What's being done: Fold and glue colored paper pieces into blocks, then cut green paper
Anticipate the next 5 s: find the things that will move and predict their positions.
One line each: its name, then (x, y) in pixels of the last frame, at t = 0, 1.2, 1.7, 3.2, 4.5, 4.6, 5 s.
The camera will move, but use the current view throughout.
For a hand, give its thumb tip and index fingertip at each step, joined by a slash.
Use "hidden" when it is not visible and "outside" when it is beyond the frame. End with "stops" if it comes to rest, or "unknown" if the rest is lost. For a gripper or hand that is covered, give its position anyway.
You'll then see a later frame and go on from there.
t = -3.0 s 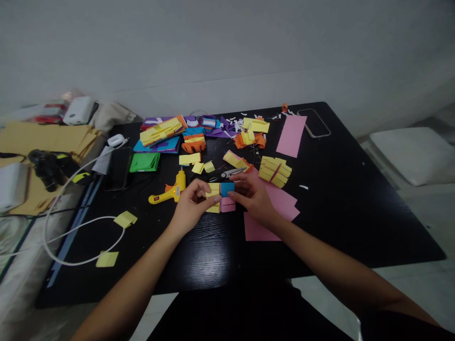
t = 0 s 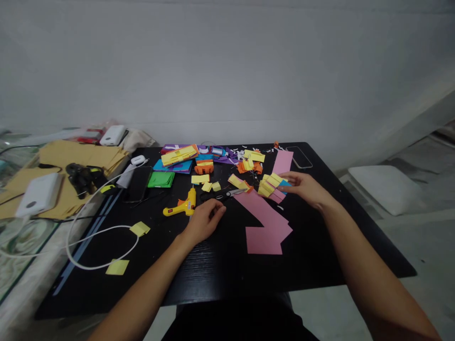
small pink paper piece: (263, 241) (263, 241) (261, 243) (232, 204) (228, 210) (228, 211) (226, 215)
left hand: (225, 207)/(223, 211) (225, 209)/(224, 212) (227, 213)/(225, 214) (215, 201)/(221, 200) (219, 206)/(225, 208) (218, 207)/(224, 211) (218, 211)/(223, 208)
right hand: (276, 189)/(275, 178) (256, 229)/(260, 236) (263, 244)/(252, 234) (232, 206)/(232, 199) (239, 198)/(231, 200) (234, 205)/(231, 203) (230, 210)/(230, 209)

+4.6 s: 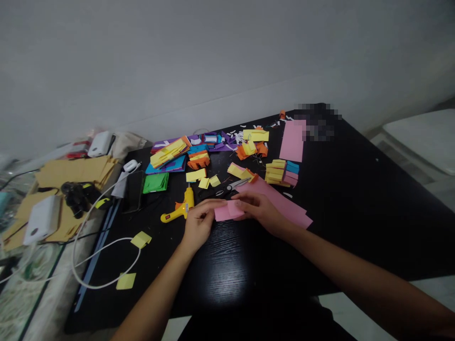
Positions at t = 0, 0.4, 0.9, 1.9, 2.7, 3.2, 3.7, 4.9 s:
small pink paper piece: (229, 210) (227, 215) (229, 221) stops
left hand: (217, 207)/(225, 211) (217, 212)/(224, 207) (234, 214)/(232, 214) (226, 206)/(226, 213) (228, 209)/(223, 213) (227, 208)/(222, 212) (223, 210)/(220, 210) (222, 207)/(220, 211)
right hand: (234, 204)/(232, 200) (231, 209)/(231, 206) (231, 212)/(228, 205) (231, 213)/(232, 208) (231, 213)/(231, 208) (229, 211)/(232, 213) (233, 212)/(232, 215) (233, 209)/(234, 212)

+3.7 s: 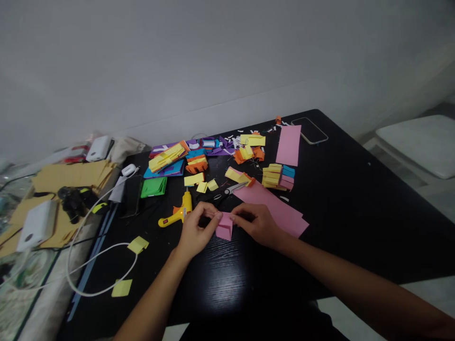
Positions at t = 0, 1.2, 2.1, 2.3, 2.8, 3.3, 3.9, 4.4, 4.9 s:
small pink paper piece: (225, 225) (225, 224) (225, 217) (227, 220) (225, 217) (233, 218) (228, 221) stops
right hand: (230, 217)/(229, 220) (230, 213)/(232, 216) (231, 208)/(234, 211) (228, 217)/(233, 217) (225, 222)/(232, 222) (232, 210)/(227, 199) (231, 211)/(232, 210) (231, 212)/(232, 209) (230, 212)/(229, 213)

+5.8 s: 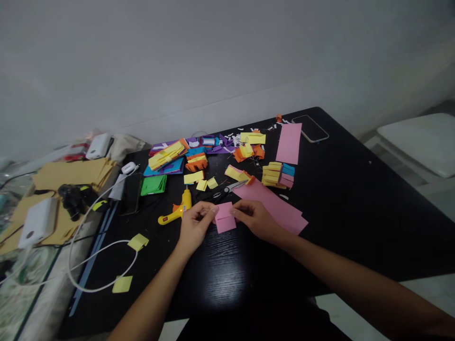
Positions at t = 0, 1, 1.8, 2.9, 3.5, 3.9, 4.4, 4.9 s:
small pink paper piece: (225, 217) (226, 223) (228, 227) (229, 225) (227, 217) (226, 213) (228, 218) (230, 212)
left hand: (218, 208)/(217, 212) (220, 211)/(218, 217) (227, 218)/(226, 223) (222, 217)/(221, 222) (214, 210)/(214, 216) (213, 205)/(214, 211) (219, 207)/(219, 207) (221, 211)/(222, 205)
right hand: (230, 210)/(230, 214) (228, 215)/(229, 214) (228, 220)/(229, 220) (228, 218)/(230, 220) (233, 206)/(234, 208) (238, 210)/(230, 199) (235, 216)/(227, 205) (234, 211)/(228, 197)

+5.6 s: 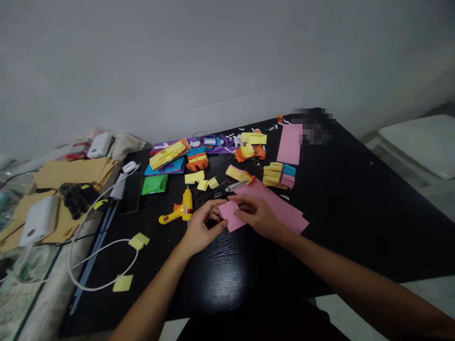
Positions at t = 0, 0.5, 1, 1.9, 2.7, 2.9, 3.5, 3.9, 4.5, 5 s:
small pink paper piece: (232, 215) (225, 218) (228, 222) (230, 225) (224, 223) (225, 223) (228, 222) (231, 222) (234, 223) (234, 224)
left hand: (229, 221)/(227, 202) (223, 216)/(226, 206) (223, 218)/(230, 214) (225, 218)/(228, 217) (222, 211)/(220, 211) (222, 211)/(220, 212) (222, 212)/(221, 211) (224, 214)/(226, 211) (224, 215)/(226, 214) (226, 215)/(228, 214)
right hand: (235, 213)/(227, 199) (233, 211)/(223, 203) (230, 212)/(229, 209) (229, 214)/(227, 210) (229, 218)/(222, 212) (227, 219)/(225, 212) (228, 215)/(228, 211) (230, 212)/(228, 209) (228, 216)/(227, 212) (228, 219)/(229, 216)

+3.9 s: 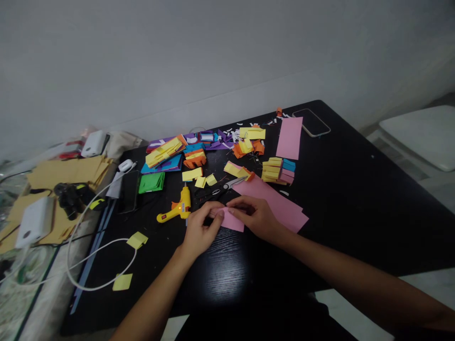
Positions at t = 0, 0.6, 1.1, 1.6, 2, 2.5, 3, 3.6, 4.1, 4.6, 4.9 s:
left hand: (222, 211)/(224, 209) (223, 212)/(225, 211) (224, 213)/(227, 212) (225, 213)/(228, 209) (226, 216)/(225, 210) (228, 221)/(227, 215) (230, 212)/(229, 215) (226, 210)/(225, 217) stops

